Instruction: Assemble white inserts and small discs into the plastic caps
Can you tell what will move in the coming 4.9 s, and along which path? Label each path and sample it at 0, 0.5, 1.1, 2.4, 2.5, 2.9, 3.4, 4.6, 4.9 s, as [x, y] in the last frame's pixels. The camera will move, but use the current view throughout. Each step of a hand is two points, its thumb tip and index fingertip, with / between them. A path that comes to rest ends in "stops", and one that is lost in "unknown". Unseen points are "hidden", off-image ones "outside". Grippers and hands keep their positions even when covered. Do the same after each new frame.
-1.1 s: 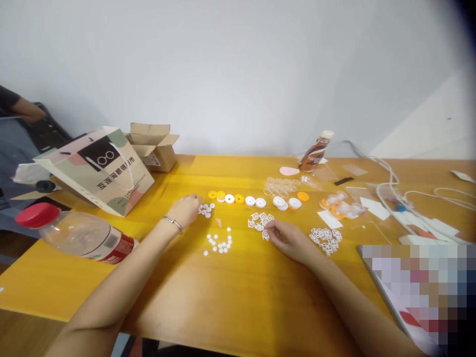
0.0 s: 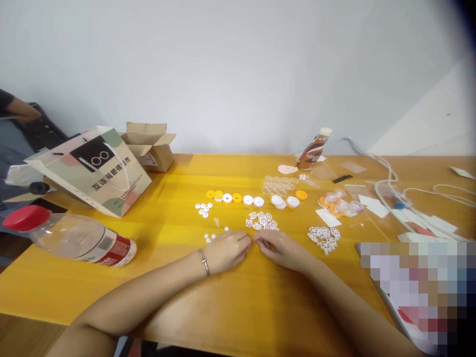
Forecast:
orange plastic cap: [210, 194] [210, 194] [236, 220] [247, 252] [247, 244] [248, 234] [246, 234] [248, 232] [249, 230]
left hand: [248, 249]/[247, 249] [210, 194]/[211, 191] [231, 222]/[235, 209] [246, 250]/[246, 249] [246, 244]/[246, 243] [246, 234]/[247, 233] [208, 230]/[211, 229] [217, 226]/[220, 228] [233, 228]/[235, 230]
right hand: [261, 243]/[254, 246] [264, 238]/[258, 240] [266, 237]/[260, 238] [262, 237]/[256, 235] [257, 240]/[253, 230] [249, 241]/[250, 228] [248, 240]/[249, 231] [250, 239]/[251, 229] [251, 238]/[251, 227]

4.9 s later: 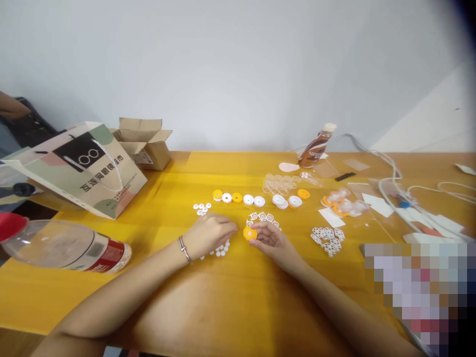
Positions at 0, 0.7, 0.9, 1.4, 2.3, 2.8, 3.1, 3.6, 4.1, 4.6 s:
small translucent white insert: hidden [248, 233] [249, 235] [250, 236] [250, 240] [253, 240] [254, 241] [252, 243] hidden hidden
left hand: [233, 231]/[235, 233] [243, 243]/[248, 241] [243, 244]/[250, 242] [245, 244]/[254, 242] [229, 229]/[228, 231] [231, 230]/[229, 230] [235, 231]/[241, 230] [244, 236]/[246, 232] [248, 236]/[249, 236] [248, 236]/[251, 237]

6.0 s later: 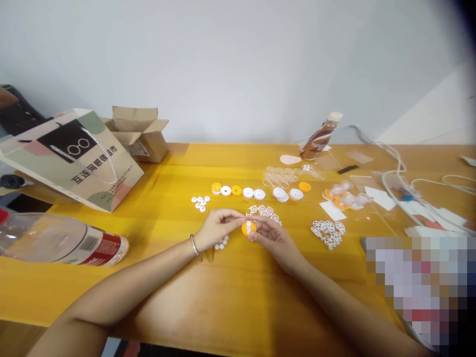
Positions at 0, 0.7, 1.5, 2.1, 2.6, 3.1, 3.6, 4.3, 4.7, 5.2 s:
white plastic cap: [279, 192] [279, 192] [276, 189] [242, 220] [247, 225] [245, 231] [244, 236] [244, 235] [245, 234] [238, 245]
left hand: [245, 221]/[247, 220] [240, 209]/[243, 207] [276, 191]/[275, 182] [239, 222]/[245, 213] [247, 232]/[250, 216] [248, 239]/[255, 224] [246, 243]/[252, 230] [243, 239]/[254, 229] [243, 239]/[252, 230] [240, 252]/[246, 243]
right hand: [252, 234]/[249, 219] [252, 234]/[249, 218] [251, 238]/[248, 223] [253, 232]/[253, 218] [252, 234]/[251, 219] [250, 240]/[248, 224] [248, 244]/[243, 230] [249, 244]/[243, 231] [249, 243]/[243, 229] [250, 241]/[246, 226]

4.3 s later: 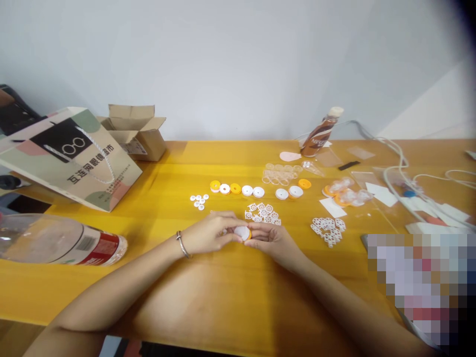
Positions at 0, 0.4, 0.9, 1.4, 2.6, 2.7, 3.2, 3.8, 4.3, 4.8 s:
white plastic cap: [242, 233] [243, 233] [235, 244] [241, 276] stops
left hand: [241, 238]/[252, 227] [241, 238]/[250, 228] [238, 251]/[244, 241] [242, 279]/[241, 267] [246, 229]/[248, 226] [246, 230]/[248, 226] [245, 226]/[246, 224] [243, 247]/[239, 247] [242, 234]/[242, 232] [208, 212]/[210, 214]
right hand: [248, 243]/[242, 229] [247, 242]/[242, 227] [249, 239]/[245, 224] [252, 234]/[248, 222] [250, 235]/[248, 228] [250, 235]/[248, 227] [251, 234]/[250, 225] [257, 236]/[252, 221] [260, 238]/[254, 224] [256, 232]/[252, 221]

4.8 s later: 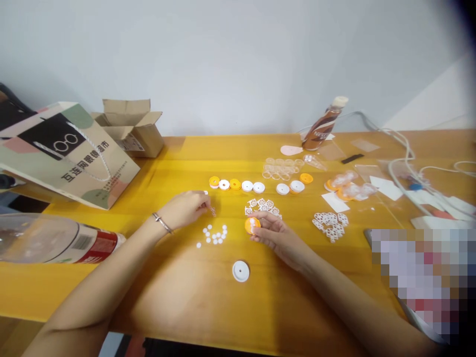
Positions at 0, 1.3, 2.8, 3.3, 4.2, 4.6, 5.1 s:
orange plastic cap: [253, 225] [247, 237] [254, 225] [252, 227] stops
left hand: [207, 208]/[209, 211] [221, 213]/[223, 215] [235, 245]/[228, 246] [211, 208]/[212, 210] [220, 211]/[221, 212] [242, 235]/[247, 230] [241, 238]/[247, 234]
right hand: [255, 229]/[252, 217] [253, 241]/[243, 229] [258, 228]/[253, 218] [255, 229]/[251, 218] [252, 230]/[251, 223] [250, 236]/[246, 231] [251, 235]/[246, 230]

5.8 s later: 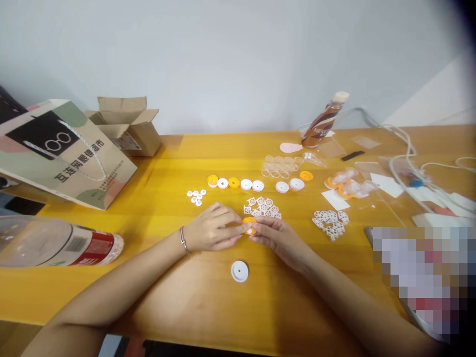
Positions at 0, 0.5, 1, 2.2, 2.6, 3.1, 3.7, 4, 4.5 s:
tiny round white button: hidden hidden hidden hidden hidden hidden [232, 242] [236, 235] [244, 222]
left hand: [236, 236]/[249, 228] [236, 234]/[253, 228] [237, 233]/[254, 226] [251, 230]/[248, 223] [252, 229]/[250, 221] [250, 228]/[248, 219] [233, 240]/[232, 239] [233, 235]/[231, 237] [237, 226]/[244, 224]

